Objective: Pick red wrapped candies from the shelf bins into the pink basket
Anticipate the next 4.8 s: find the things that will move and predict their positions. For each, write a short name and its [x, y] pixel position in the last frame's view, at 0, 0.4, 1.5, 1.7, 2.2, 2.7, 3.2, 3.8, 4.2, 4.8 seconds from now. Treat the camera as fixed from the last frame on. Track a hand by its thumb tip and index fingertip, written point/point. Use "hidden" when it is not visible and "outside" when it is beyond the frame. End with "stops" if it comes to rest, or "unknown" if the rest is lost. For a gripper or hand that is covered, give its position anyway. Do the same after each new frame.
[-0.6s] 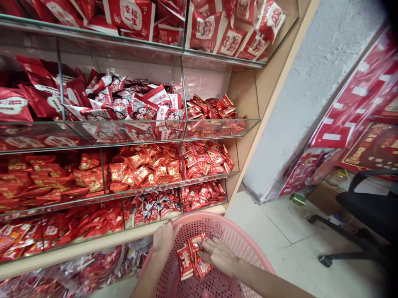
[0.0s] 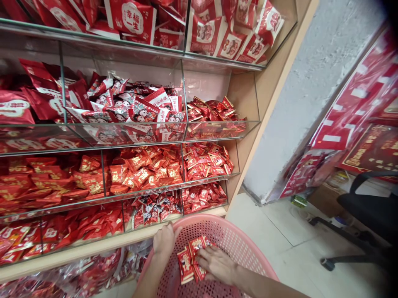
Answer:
pink perforated plastic basket: [210, 267] [206, 260] [208, 251] [208, 251] [208, 250] [207, 249] [207, 247] [208, 249] [209, 256] [212, 267]
red wrapped candy with striped ends: hidden hidden hidden hidden hidden hidden [207, 151] [216, 156] [216, 160] [221, 158]
right hand: [205, 281]/[196, 260] [200, 272]/[195, 245] [204, 166]/[199, 152] [205, 162]/[203, 150] [185, 162]/[190, 156] unknown

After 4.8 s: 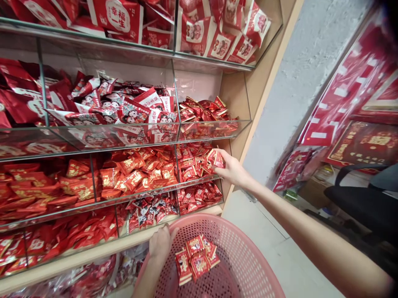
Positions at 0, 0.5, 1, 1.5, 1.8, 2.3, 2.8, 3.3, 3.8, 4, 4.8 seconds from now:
pink perforated plastic basket: [210, 267] [208, 268] [209, 268] [210, 270] [208, 269] [208, 271] [208, 271] [207, 263] [207, 258] stops
red wrapped candy with striped ends: [215, 158] [194, 237] [179, 248] [183, 242] [191, 245] stops
right hand: [216, 168]/[212, 151] [200, 247]/[189, 228] [185, 260]/[183, 248] [188, 249]/[184, 237] [196, 248]/[190, 238] [198, 255]/[191, 244] [197, 265]/[188, 239] [194, 259]/[187, 234] [214, 177]/[210, 169] [217, 155]/[222, 148] [222, 153]/[221, 153]

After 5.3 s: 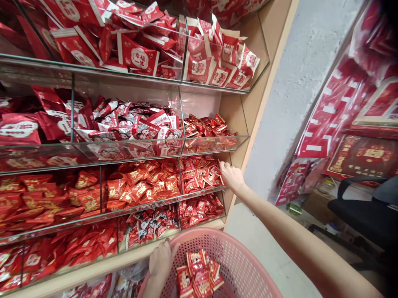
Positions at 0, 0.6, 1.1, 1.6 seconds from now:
pink perforated plastic basket: [210, 276] [210, 279] [212, 294] [211, 291]
red wrapped candy with striped ends: [221, 168] [227, 160] [205, 244] [186, 271]
right hand: [224, 169]/[223, 166] [232, 168]/[231, 166] [206, 238]/[212, 246] [189, 265]/[192, 266]

